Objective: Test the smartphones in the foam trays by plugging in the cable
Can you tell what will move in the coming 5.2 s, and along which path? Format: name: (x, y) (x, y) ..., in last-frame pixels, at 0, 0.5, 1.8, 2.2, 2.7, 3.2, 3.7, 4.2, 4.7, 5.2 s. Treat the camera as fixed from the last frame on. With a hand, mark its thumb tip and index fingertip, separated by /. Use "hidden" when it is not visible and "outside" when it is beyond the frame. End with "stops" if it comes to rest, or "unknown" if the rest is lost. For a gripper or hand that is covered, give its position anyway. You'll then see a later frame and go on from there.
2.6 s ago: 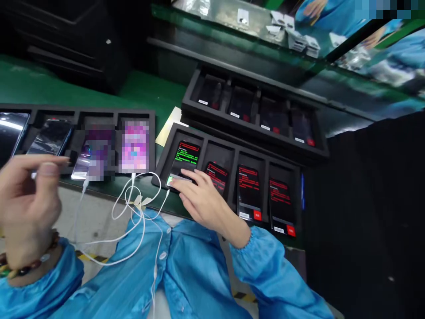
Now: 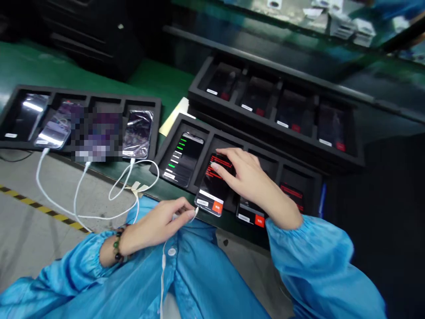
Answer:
white earphone cable: (167, 237) (175, 214) stops
left hand: (195, 210)/(190, 213) (89, 150)/(96, 133) (52, 138)/(62, 135) (59, 135)/(69, 129) (86, 143)/(101, 138) (70, 147)/(85, 136) (86, 143)/(98, 132) (70, 145)/(84, 134) (78, 144)/(92, 134) (75, 149)/(90, 139)
right hand: (211, 164)/(212, 152) (81, 161)/(90, 150) (137, 114)/(142, 107) (129, 136)/(123, 129) (135, 131)/(130, 126) (140, 134)/(132, 130) (145, 135)/(135, 129) (144, 143)/(130, 140) stops

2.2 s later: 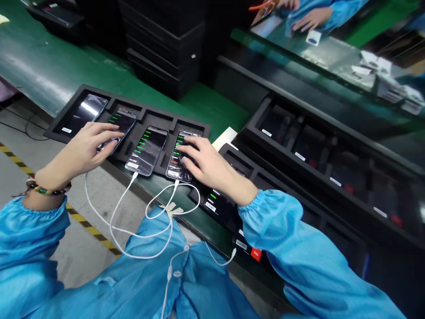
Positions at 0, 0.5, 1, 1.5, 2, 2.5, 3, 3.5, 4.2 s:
left hand: (118, 143)/(124, 137) (139, 156)/(149, 150) (126, 158)/(138, 147) (140, 156)/(149, 145) (127, 156)/(138, 146) (132, 155)/(143, 146) (130, 160)/(141, 151) (95, 132)/(107, 132) (92, 125)/(104, 129)
right hand: (183, 159)/(175, 148) (188, 154)/(180, 145) (195, 160)/(184, 151) (196, 160)/(186, 150) (196, 169)/(182, 162) stops

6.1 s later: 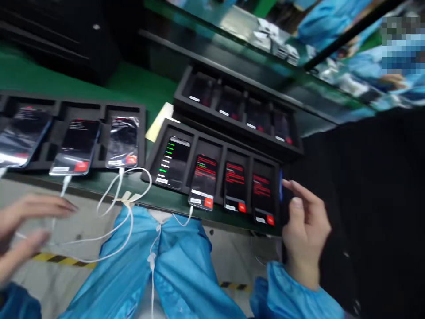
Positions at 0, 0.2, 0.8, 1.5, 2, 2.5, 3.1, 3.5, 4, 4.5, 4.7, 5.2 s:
white earphone cable: (169, 217) (169, 217) (169, 217) (193, 234) (194, 233) (189, 231) (186, 242) (193, 242) (192, 239) (197, 240) (196, 241) (200, 251)
left hand: (52, 220)/(73, 201) (177, 234)/(190, 224) (197, 211)/(189, 213) (209, 209)/(205, 217) (202, 214)/(194, 218) (199, 216)/(203, 198) (197, 211)/(198, 199) (197, 209)/(195, 201) (205, 209)/(198, 181) (211, 208)/(199, 218) (210, 204)/(195, 220) (249, 223)/(236, 232)
right hand: (295, 201)/(291, 184) (272, 214)/(264, 201) (307, 223)/(300, 209) unknown

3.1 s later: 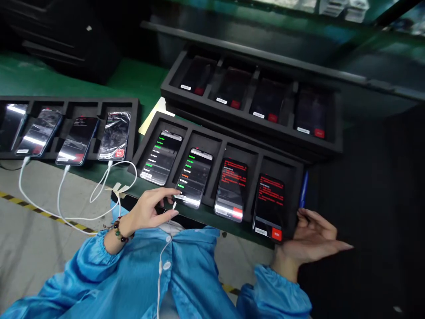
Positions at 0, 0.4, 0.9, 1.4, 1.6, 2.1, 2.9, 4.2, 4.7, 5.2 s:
white earphone cable: (170, 237) (177, 239) (175, 235) (179, 237) (177, 238) (178, 247) (186, 245) (186, 242) stops
left hand: (175, 208)/(179, 196) (176, 206)/(176, 197) (184, 208)/(181, 177) (186, 207)/(178, 216) (186, 202)/(173, 217) (229, 230)/(219, 236) (233, 219)/(226, 224) (230, 220)/(227, 226) stops
right hand: (361, 247)/(309, 219) (355, 249)/(310, 221) (360, 245)/(310, 219) (362, 247)/(310, 220) (358, 244)/(309, 218) (264, 193)/(253, 177) (229, 180)/(234, 165) (326, 234)/(302, 218) (317, 231)/(300, 218) (314, 231)/(300, 218)

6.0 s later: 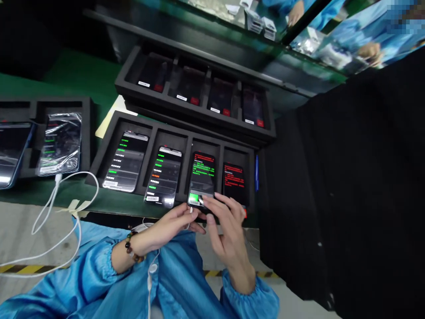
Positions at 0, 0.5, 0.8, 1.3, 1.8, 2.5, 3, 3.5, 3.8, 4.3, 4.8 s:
white earphone cable: (166, 243) (169, 255) (187, 236) (205, 240) (209, 238) (233, 242) (224, 235) (217, 233) (218, 232) (221, 230) (226, 230)
left hand: (200, 213)/(202, 212) (202, 208)/(191, 221) (234, 230)/(220, 240) (245, 224)/(232, 233) (248, 226)/(232, 235) (261, 229)/(241, 228) (246, 220)/(234, 221) (242, 225)/(235, 223) (241, 225)/(235, 222) (243, 223)/(237, 218) (242, 217)/(237, 217)
right hand: (208, 217)/(199, 203) (271, 201)/(259, 189) (274, 180)/(255, 167) (260, 174)/(243, 163) (261, 173)/(243, 164) (263, 174)/(241, 170) (260, 177)/(249, 165) (236, 198)/(248, 174) (243, 195)/(248, 174) (241, 193)/(247, 173) (242, 192)/(247, 171)

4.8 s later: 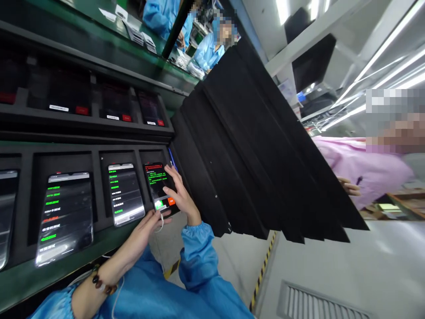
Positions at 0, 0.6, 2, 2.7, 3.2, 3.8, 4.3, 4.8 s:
white earphone cable: (159, 229) (157, 232) (157, 231) (156, 236) (124, 261) (123, 306) (113, 285) (17, 318)
left hand: (166, 210)/(168, 210) (159, 210)/(168, 211) (163, 213)/(170, 211) (166, 212)/(168, 222) (162, 234)/(164, 249) (162, 243)/(166, 252) (5, 283)/(45, 260) outside
right hand: (163, 187)/(164, 167) (163, 188)/(163, 169) (156, 205)/(162, 171) (163, 193)/(163, 171) (168, 188)/(165, 171) (172, 191)/(166, 179) (170, 196)/(161, 185) (143, 215)/(126, 206)

